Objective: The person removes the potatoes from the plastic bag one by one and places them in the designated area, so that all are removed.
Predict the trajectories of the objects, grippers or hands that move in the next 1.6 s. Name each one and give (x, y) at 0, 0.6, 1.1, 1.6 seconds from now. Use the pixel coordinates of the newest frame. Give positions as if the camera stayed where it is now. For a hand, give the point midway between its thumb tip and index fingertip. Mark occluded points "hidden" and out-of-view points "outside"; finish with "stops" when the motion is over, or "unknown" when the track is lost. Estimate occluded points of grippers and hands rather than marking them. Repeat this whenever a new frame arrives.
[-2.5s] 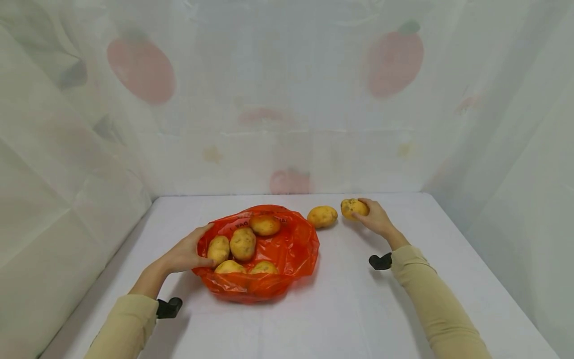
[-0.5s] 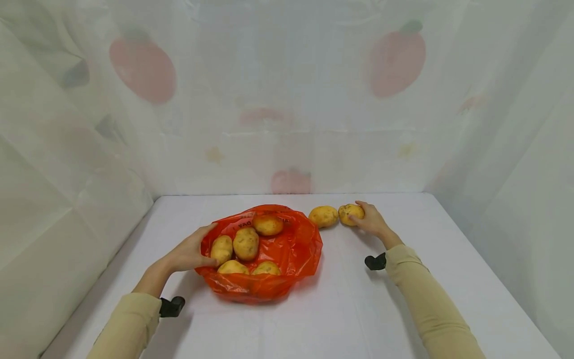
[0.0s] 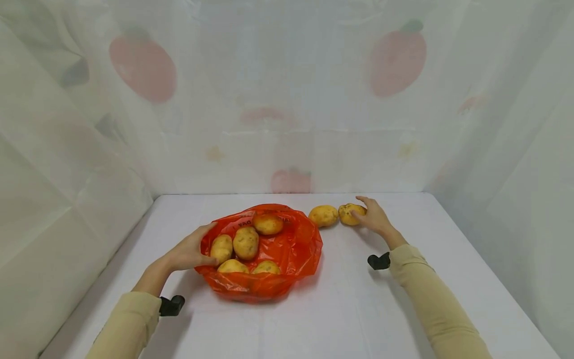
right hand: (349, 205) (336, 200) (315, 207) unknown

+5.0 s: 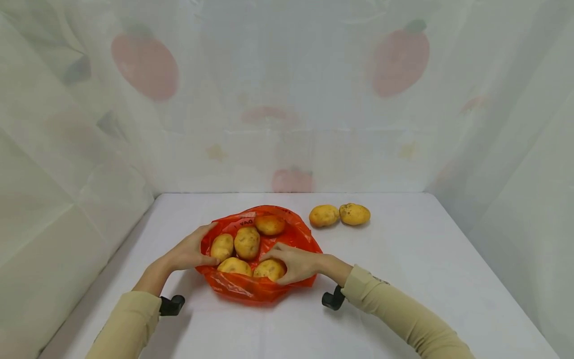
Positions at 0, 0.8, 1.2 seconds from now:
large yellow potato: (270, 271) (274, 259) hidden
right hand: (261, 274) (265, 259) unknown

